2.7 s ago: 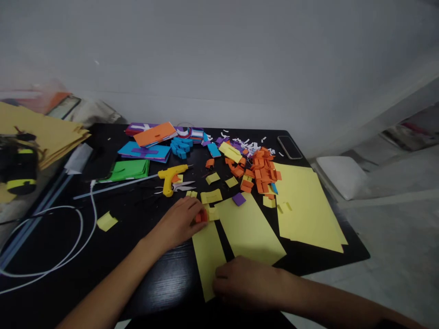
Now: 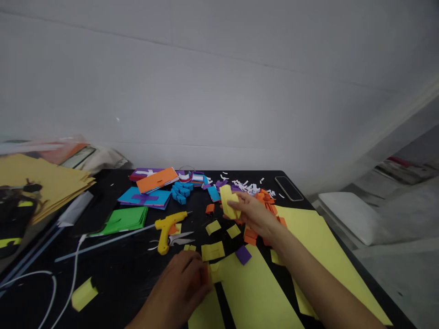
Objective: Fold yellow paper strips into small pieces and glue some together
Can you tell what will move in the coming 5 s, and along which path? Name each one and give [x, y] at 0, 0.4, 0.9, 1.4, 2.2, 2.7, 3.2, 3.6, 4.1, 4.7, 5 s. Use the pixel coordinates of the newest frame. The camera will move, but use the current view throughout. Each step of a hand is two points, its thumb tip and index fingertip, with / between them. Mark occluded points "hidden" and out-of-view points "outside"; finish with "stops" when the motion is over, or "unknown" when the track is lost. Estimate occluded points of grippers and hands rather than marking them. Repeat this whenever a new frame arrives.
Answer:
folded yellow paper strip: [229, 202] [194, 234] [188, 241] [181, 234] [181, 228] [178, 233] [179, 235] [250, 187] [250, 189] [253, 195] [253, 195]
left hand: [206, 281]/[207, 273] [195, 255]/[195, 256] [179, 240]/[190, 238] [188, 245]/[187, 228] [190, 247]/[187, 240] [190, 248]/[186, 242] [189, 252]/[188, 244] [194, 260]/[196, 261] [195, 264]/[198, 265] [196, 266]/[200, 267] [196, 267]/[201, 268]
right hand: [226, 202]/[227, 195] [184, 248]/[197, 233] [196, 233]/[187, 238] [191, 252]/[191, 239] [186, 248]/[196, 234] [186, 246]/[190, 247] [198, 239]/[198, 235] [259, 191]/[254, 190] [257, 194]/[254, 194] [231, 188]/[228, 183] [234, 183]/[230, 183]

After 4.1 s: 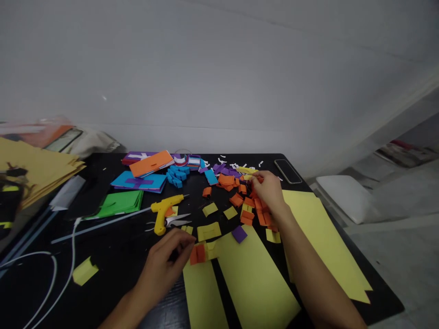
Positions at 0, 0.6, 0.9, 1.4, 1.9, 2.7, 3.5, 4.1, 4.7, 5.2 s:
orange and yellow folded paper piece: [204, 252] [204, 252] [204, 252] [204, 253] [210, 245] [210, 219] stops
small purple folded paper piece: [239, 234] [239, 234] [239, 234] [239, 234] [239, 234] [239, 234] [239, 234] [229, 222] [213, 238] [195, 256]
wide yellow paper sheet: [255, 277] [255, 277] [255, 277] [255, 277] [255, 277] [247, 284] [271, 270] [221, 314] stops
oblong creased yellow paper piece: [209, 231] [209, 231] [209, 231] [209, 231] [218, 211] [210, 206] stops
left hand: [191, 244]/[194, 244] [191, 246]/[196, 246] [191, 247]/[197, 247] [198, 261]/[205, 245] [202, 251]/[203, 246] [206, 246]/[206, 247] [198, 251]/[199, 254] [168, 214]/[153, 229] [179, 230]/[174, 234] [192, 251]/[194, 253]
right hand: [255, 177]/[252, 177] [228, 172]/[226, 167] [232, 167]/[227, 167] [220, 193]/[216, 189] [226, 217]/[219, 214] [242, 282]/[245, 249] [268, 252]/[260, 234] [230, 224]/[225, 215] [224, 224]/[221, 225] [194, 247]/[197, 245]

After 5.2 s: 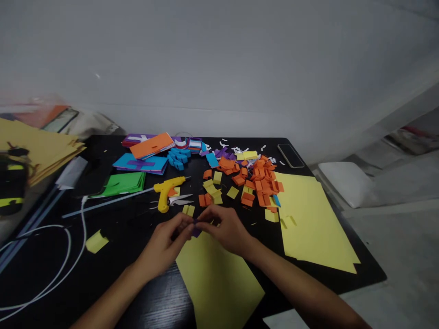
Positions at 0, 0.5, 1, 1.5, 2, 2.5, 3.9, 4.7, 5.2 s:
small purple folded paper piece: [196, 229] [193, 222] [193, 220] [193, 223] [192, 224] [193, 225] [191, 234] [190, 229] [190, 228]
left hand: [194, 226]/[196, 228] [196, 226]/[195, 231] [196, 225]/[194, 230] [194, 228]/[195, 231] [194, 228]/[194, 233] [192, 229]/[193, 234] [193, 234]/[192, 241] [189, 228]/[189, 235] [190, 228]/[190, 234]
right hand: [196, 223]/[198, 221] [199, 221]/[196, 220] [199, 223]/[197, 220] [199, 225]/[193, 224] [198, 225]/[193, 225] [203, 220]/[196, 211] [236, 192]/[233, 197] [197, 220]/[194, 221] [197, 218]/[197, 222]

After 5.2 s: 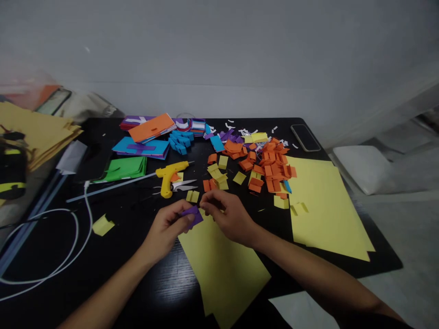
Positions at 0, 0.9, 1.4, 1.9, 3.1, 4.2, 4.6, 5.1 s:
orange and yellow folded paper piece: [215, 185] [215, 185] [215, 185] [215, 185] [213, 188] [201, 207] [201, 205] [196, 202]
small purple folded paper piece: [193, 216] [197, 215] [199, 212] hidden [196, 205] hidden hidden hidden
left hand: [194, 215]/[194, 220] [204, 218]/[202, 221] [203, 214]/[202, 218] [205, 220]/[206, 223] [195, 207]/[197, 209] [198, 210]/[199, 219] [198, 210]/[203, 212] [193, 206]/[197, 208]
right hand: [201, 204]/[201, 209] [203, 214]/[204, 215] [231, 189]/[231, 201] [205, 217]/[208, 220] [218, 194]/[220, 182] [212, 208]/[211, 199] [208, 211]/[213, 194] [209, 222]/[208, 195]

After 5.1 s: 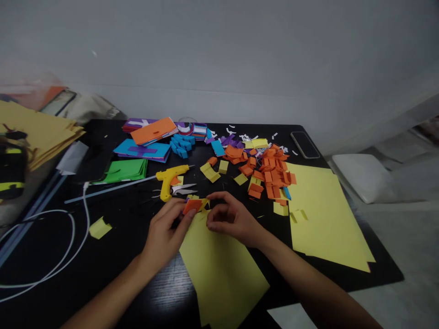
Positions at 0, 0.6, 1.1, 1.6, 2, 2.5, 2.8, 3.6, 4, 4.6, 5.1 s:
orange and yellow folded paper piece: [195, 207] [199, 216] [213, 199] [214, 208] [193, 209] [207, 225] [209, 223] [217, 209] [222, 205] [222, 204] [225, 202]
small purple folded paper piece: hidden hidden [196, 211] [194, 222] stops
yellow hot glue gun: [169, 177] [169, 177] [169, 177] [169, 177] [169, 177] [169, 177] [169, 177] [170, 175] [160, 165] [173, 199] [186, 208]
left hand: [193, 211]/[196, 212] [197, 212]/[196, 226] [196, 213]/[199, 217] [203, 218]/[202, 223] [183, 208]/[182, 222] [199, 218]/[194, 231] [201, 217]/[197, 226] [174, 185]/[162, 196] [159, 183]/[155, 187] [184, 206]/[184, 211] [193, 213]/[187, 226]
right hand: [208, 228]/[208, 199] [207, 235]/[216, 221] [212, 212]/[216, 198] [206, 217]/[210, 213] [233, 188]/[233, 182] [208, 228]/[208, 210] [204, 233]/[210, 219] [213, 210]/[217, 202] [215, 205]/[221, 200] stops

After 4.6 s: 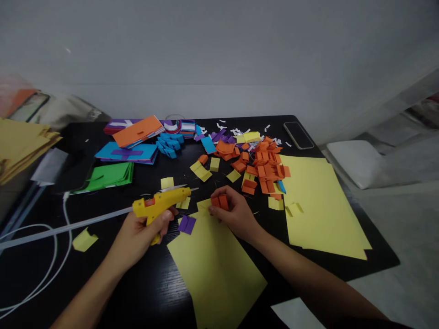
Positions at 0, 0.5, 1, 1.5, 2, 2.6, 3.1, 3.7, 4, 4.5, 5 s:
orange and yellow folded paper piece: [213, 205] [216, 203] [217, 199] [217, 198] [216, 198] [217, 196] [215, 199] [213, 200] [213, 200] [213, 201] [206, 214]
yellow hot glue gun: [159, 205] [175, 213] [170, 210] [176, 215] [174, 214] [145, 190] [150, 181] [152, 186] stops
left hand: [172, 210]/[174, 215] [183, 217]/[179, 230] [178, 215]/[169, 234] [183, 221]/[182, 229] [182, 220]/[172, 238] [162, 200]/[157, 209] [160, 183]/[148, 205] [192, 223]/[181, 222] [192, 224]/[186, 219] [193, 231]/[190, 231] [189, 220]/[182, 214]
right hand: [209, 208]/[213, 199] [208, 206]/[215, 198] [213, 201]/[219, 193] [214, 198]/[219, 193] [215, 197]/[219, 192] [216, 194]/[220, 190] [214, 196]/[218, 192] [212, 198]/[217, 193] [212, 198]/[216, 193] [212, 199]/[217, 194] [202, 213]/[209, 206]

